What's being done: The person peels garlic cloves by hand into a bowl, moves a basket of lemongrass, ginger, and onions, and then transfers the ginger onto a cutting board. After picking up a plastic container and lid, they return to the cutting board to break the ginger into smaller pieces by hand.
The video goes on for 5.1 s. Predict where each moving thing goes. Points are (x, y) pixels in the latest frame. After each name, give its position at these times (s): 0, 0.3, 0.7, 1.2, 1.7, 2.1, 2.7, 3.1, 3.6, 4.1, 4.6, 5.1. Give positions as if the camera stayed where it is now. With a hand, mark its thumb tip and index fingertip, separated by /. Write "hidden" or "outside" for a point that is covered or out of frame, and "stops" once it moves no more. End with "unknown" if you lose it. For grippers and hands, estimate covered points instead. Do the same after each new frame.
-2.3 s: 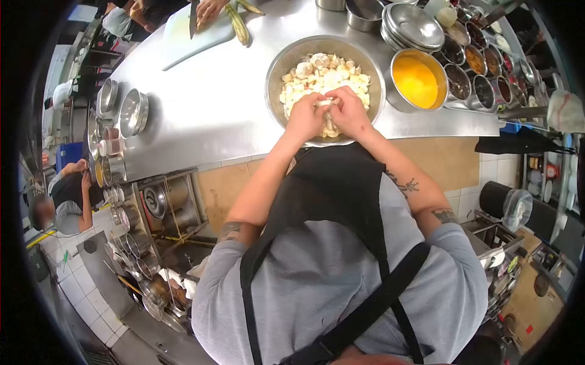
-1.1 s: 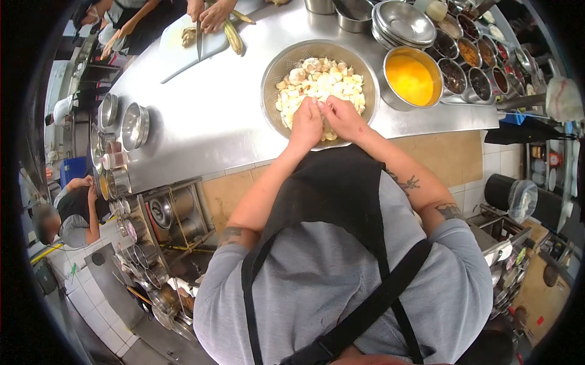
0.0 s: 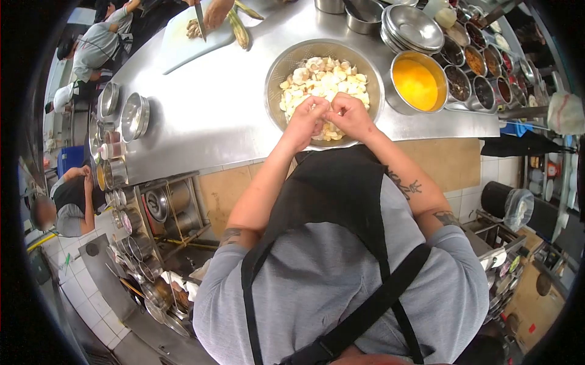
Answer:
garlic bulb: (315, 65) (315, 65) (315, 65) (315, 65) (315, 65) (315, 65) (315, 65) (312, 64) (315, 107) (326, 102) (334, 106) (328, 111)
left hand: (324, 102)/(327, 106) (322, 105)/(327, 106) (322, 101)/(325, 100) (326, 102)/(324, 103) (312, 98)/(322, 98) (323, 103)/(333, 109) (302, 91)/(323, 96) (297, 94)/(306, 107) (305, 88)/(320, 97) (321, 98)/(321, 99) (335, 108)/(328, 105) (322, 98)/(323, 102)
right hand: (326, 115)/(339, 116) (326, 114)/(336, 116) (327, 103)/(330, 100) (330, 102)/(328, 104) (336, 95)/(334, 99) (337, 95)/(335, 102) (315, 110)/(313, 103) (309, 65)/(311, 49) (318, 111)/(317, 98) (329, 98)/(327, 103) (335, 110)/(330, 109) (331, 105)/(329, 111)

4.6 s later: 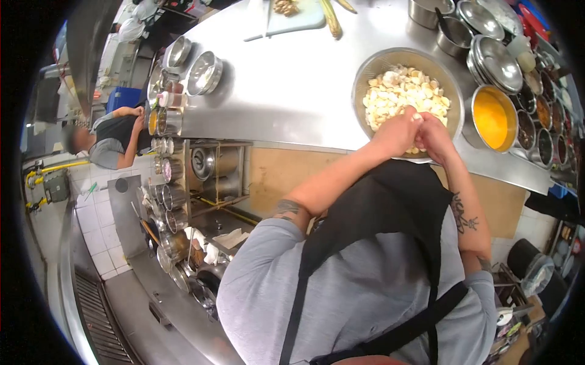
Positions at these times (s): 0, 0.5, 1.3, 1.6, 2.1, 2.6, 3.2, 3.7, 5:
left hand: (418, 121)/(412, 115) (409, 107)/(408, 112) (411, 107)/(417, 117) (408, 109)/(412, 120) (411, 112)/(412, 126) (408, 110)/(412, 125) (407, 109)/(411, 125) (401, 104)/(410, 114) (407, 110)/(416, 117)
right hand: (416, 122)/(413, 120) (414, 116)/(410, 121) (420, 113)/(417, 110) (408, 120)/(410, 111) (423, 114)/(420, 111) (410, 119)/(413, 112) (412, 120)/(412, 115) (423, 110)/(423, 106) (416, 115)/(417, 115)

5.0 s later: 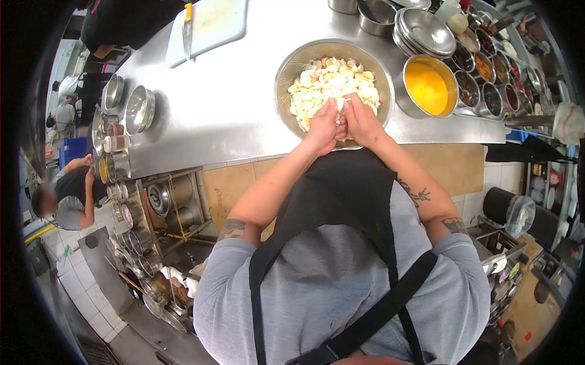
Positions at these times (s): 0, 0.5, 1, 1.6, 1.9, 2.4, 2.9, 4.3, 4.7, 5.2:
garlic bulb: (309, 78) (309, 78) (309, 78) (309, 78) (309, 78) (309, 78) (309, 78) (324, 107) (331, 96) (330, 100)
left hand: (334, 100)/(344, 105) (333, 99)/(345, 104) (335, 98)/(343, 103) (344, 117)/(343, 114) (343, 109)/(343, 108) (337, 105)/(335, 109) (333, 113)/(333, 99) (324, 86)/(335, 100) (326, 89)/(332, 95) (340, 97)/(333, 100)
right hand: (342, 104)/(344, 104) (343, 109)/(342, 103) (338, 105)/(338, 104) (337, 106)/(342, 111) (342, 99)/(348, 108) (350, 93)/(350, 101) (343, 103)/(346, 103) (336, 105)/(327, 92) (341, 91)/(338, 92) (343, 99)/(340, 91)

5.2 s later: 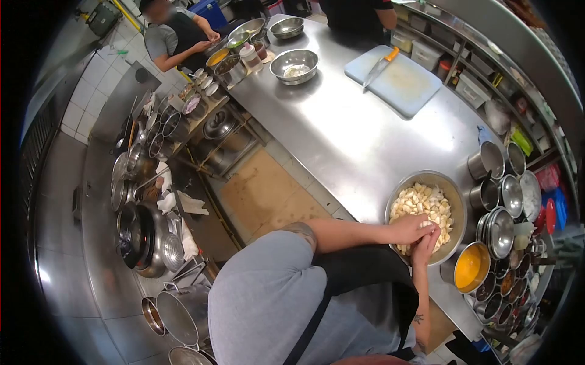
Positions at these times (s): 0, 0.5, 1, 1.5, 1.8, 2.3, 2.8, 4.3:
left hand: (432, 229)/(423, 225) (429, 215)/(420, 218) (427, 218)/(420, 220) (424, 218)/(422, 223) (426, 221)/(419, 222) (425, 219)/(421, 225) (427, 234)/(427, 229) (429, 235)/(432, 231)

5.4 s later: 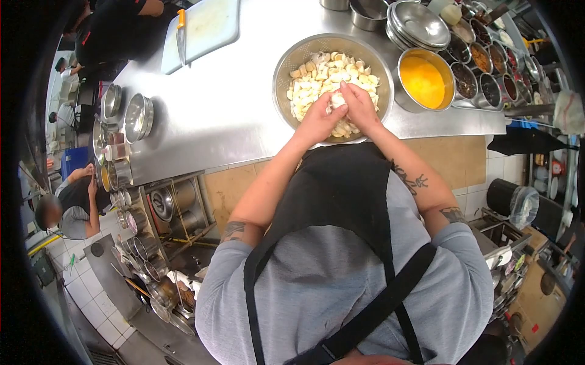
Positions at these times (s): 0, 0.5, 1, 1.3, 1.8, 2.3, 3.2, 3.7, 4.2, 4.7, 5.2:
left hand: (345, 105)/(343, 95) (343, 113)/(341, 107) (343, 107)/(343, 98) (338, 102)/(338, 93) (327, 95)/(333, 91) (323, 90)/(329, 95) (328, 93)/(336, 95) (337, 100)/(340, 99) (336, 102)/(338, 100) (327, 97)/(334, 101) (328, 96)/(333, 104)
right hand: (340, 89)/(336, 96) (332, 99)/(330, 101) (337, 94)/(331, 94) (339, 95)/(331, 91) (339, 95)/(336, 89) (332, 101)/(331, 90) (344, 102)/(335, 86) (347, 90)/(343, 85) (337, 96)/(337, 95) (333, 103)/(331, 96) (333, 110)/(335, 102)

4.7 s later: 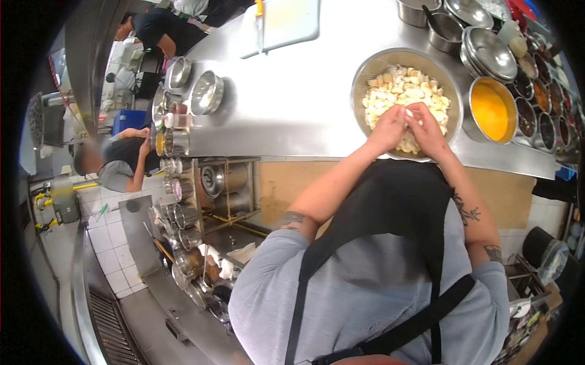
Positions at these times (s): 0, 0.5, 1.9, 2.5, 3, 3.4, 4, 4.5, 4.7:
left hand: (402, 110)/(407, 115) (403, 110)/(406, 119) (406, 116)/(401, 120) (406, 115)/(404, 119) (406, 112)/(403, 119) (404, 114)/(402, 119) (406, 114)/(410, 123) (400, 124)/(411, 117) (399, 106)/(402, 115)
right hand: (407, 117)/(406, 110) (406, 124)/(408, 116) (405, 124)/(407, 113) (410, 113)/(412, 117) (412, 110)/(411, 113) (411, 110)/(410, 114) (416, 115)/(415, 118) (413, 113)/(410, 114) (404, 120)/(407, 121)

